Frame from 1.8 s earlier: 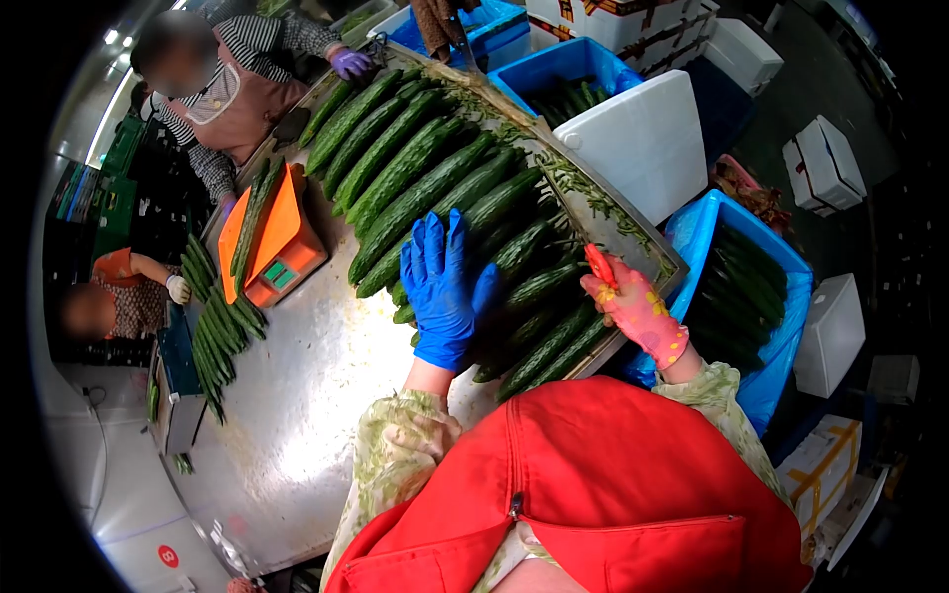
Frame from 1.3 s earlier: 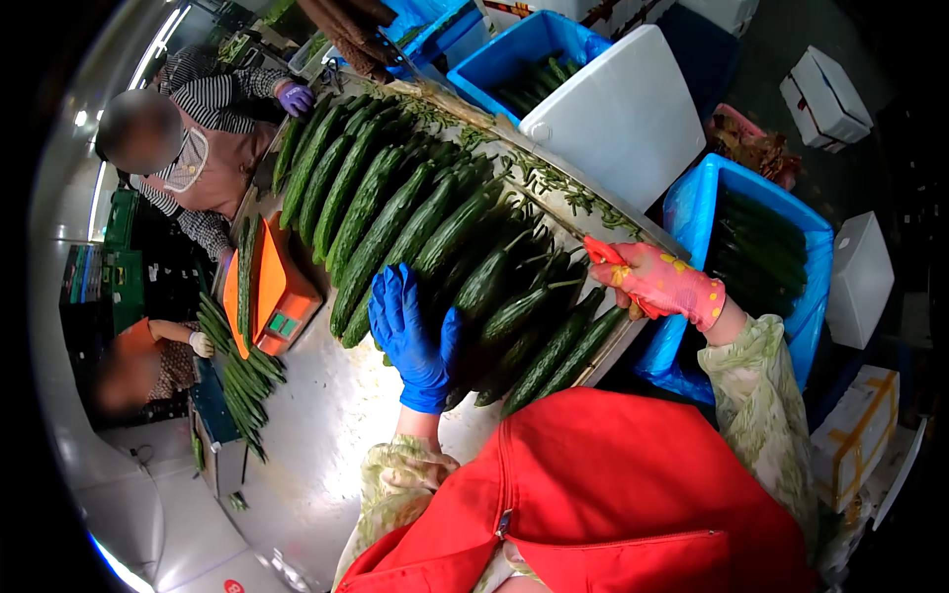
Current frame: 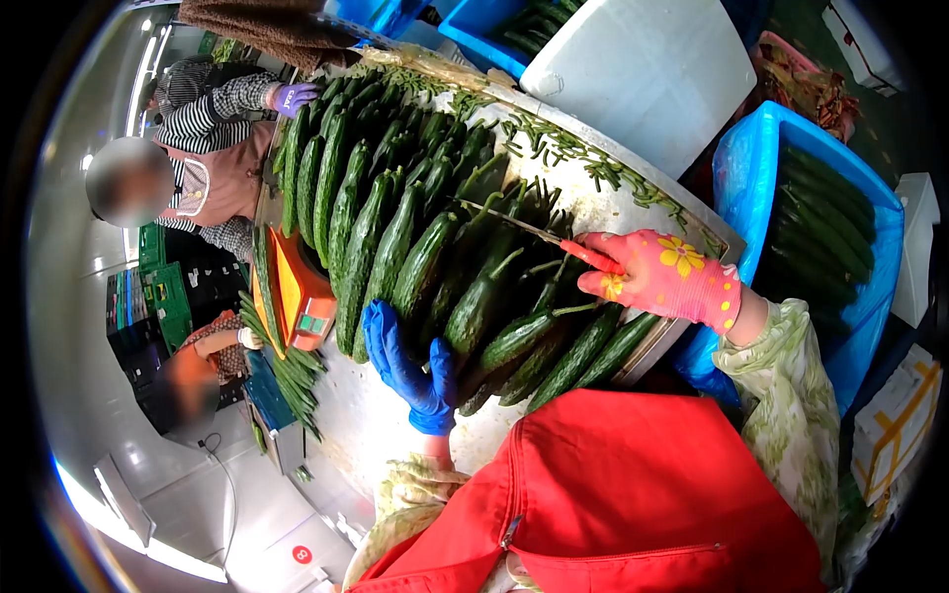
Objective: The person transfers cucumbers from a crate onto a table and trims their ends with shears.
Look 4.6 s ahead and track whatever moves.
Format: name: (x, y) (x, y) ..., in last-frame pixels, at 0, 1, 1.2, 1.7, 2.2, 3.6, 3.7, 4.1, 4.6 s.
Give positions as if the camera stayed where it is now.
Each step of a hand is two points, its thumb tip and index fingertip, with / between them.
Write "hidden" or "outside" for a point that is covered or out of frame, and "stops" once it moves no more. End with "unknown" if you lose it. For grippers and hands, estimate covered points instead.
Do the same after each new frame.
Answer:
red-handled shears: (565, 245) (569, 230) (569, 226) (542, 190) (547, 186) (563, 209) (561, 212) (573, 208) (612, 224)
left hand: (437, 340)/(390, 312) (438, 341)/(390, 311) (436, 340)/(390, 310) (437, 341)/(388, 308) (434, 342)/(388, 309) (438, 342)/(380, 321) (435, 351)/(379, 332) (440, 349)/(378, 331) (437, 363)/(380, 343)
right hand: (589, 285)/(583, 256) (592, 272)/(584, 238) (586, 266)/(612, 260) (566, 222)/(588, 226) (567, 225)/(591, 232) (592, 231)/(582, 189) (589, 234)/(582, 191) (597, 236)/(583, 202) (635, 248)/(624, 216)

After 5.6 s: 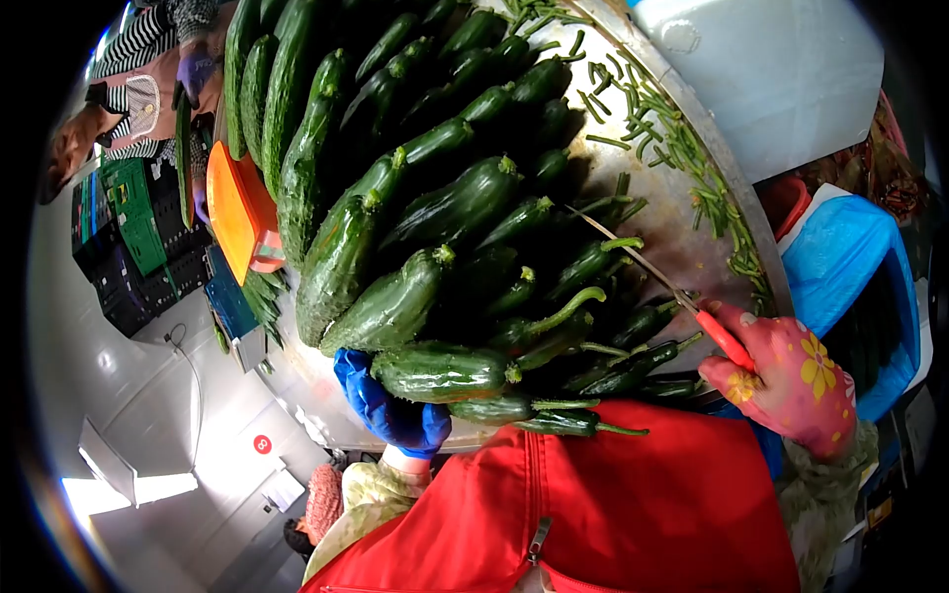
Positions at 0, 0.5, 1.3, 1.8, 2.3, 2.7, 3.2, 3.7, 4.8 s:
red-handled shears: (694, 310) (707, 327) (677, 283) (706, 304) (702, 292) (729, 357) (695, 363) (703, 409) (712, 458)
left hand: (439, 395)/(362, 366) (440, 393)/(366, 352) (431, 398)/(356, 353) (434, 404)/(343, 355) unknown
right hand: (708, 369)/(715, 313) (713, 378)/(726, 319) (679, 331)/(692, 279) (720, 359)/(737, 346) (715, 344)/(734, 341) (739, 422)/(729, 379) (690, 420)/(714, 365) (688, 462)/(695, 415) (687, 499)/(726, 451)

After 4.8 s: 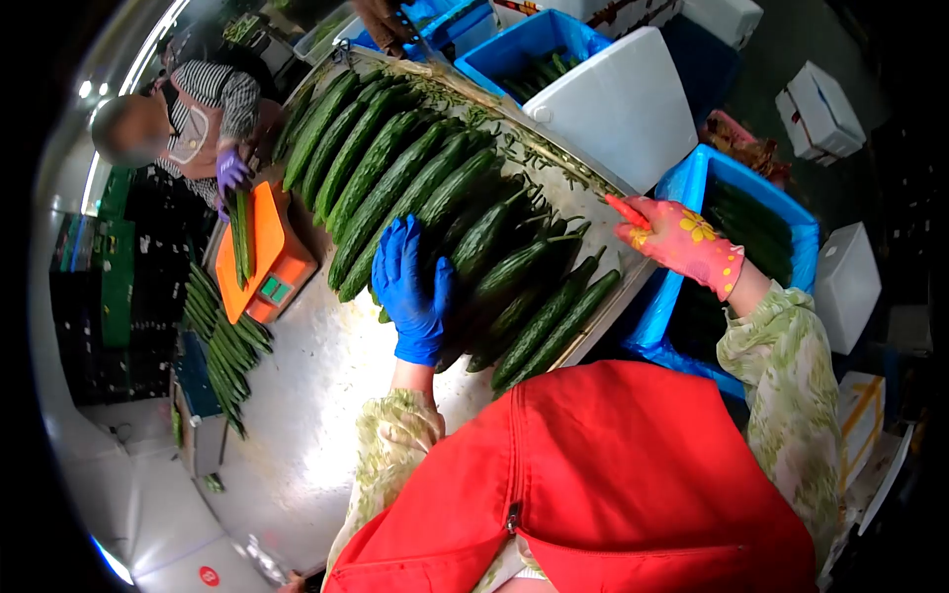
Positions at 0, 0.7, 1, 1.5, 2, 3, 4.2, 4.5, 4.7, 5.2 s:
red-handled shears: (607, 197) (569, 203) (568, 203) (609, 270) (584, 281) (622, 311) (590, 273) (588, 254) (579, 254) (592, 255)
left hand: (439, 261)/(417, 225) (434, 261)/(419, 226) (435, 261)/(420, 225) (450, 266)/(425, 227) (473, 279)/(460, 236) (502, 289)/(501, 250) (500, 291)/(488, 264) (501, 293)/(488, 264) (505, 298)/(492, 270) (497, 298)/(479, 270)
right hand: (619, 230)/(625, 215) (595, 224)/(594, 211) (590, 226)/(594, 220) (624, 306)/(624, 291) (591, 318)/(597, 308) (619, 347)/(614, 343) (600, 294)/(607, 308) (596, 267)/(624, 293) (588, 265)/(624, 299) (595, 279)/(606, 280)

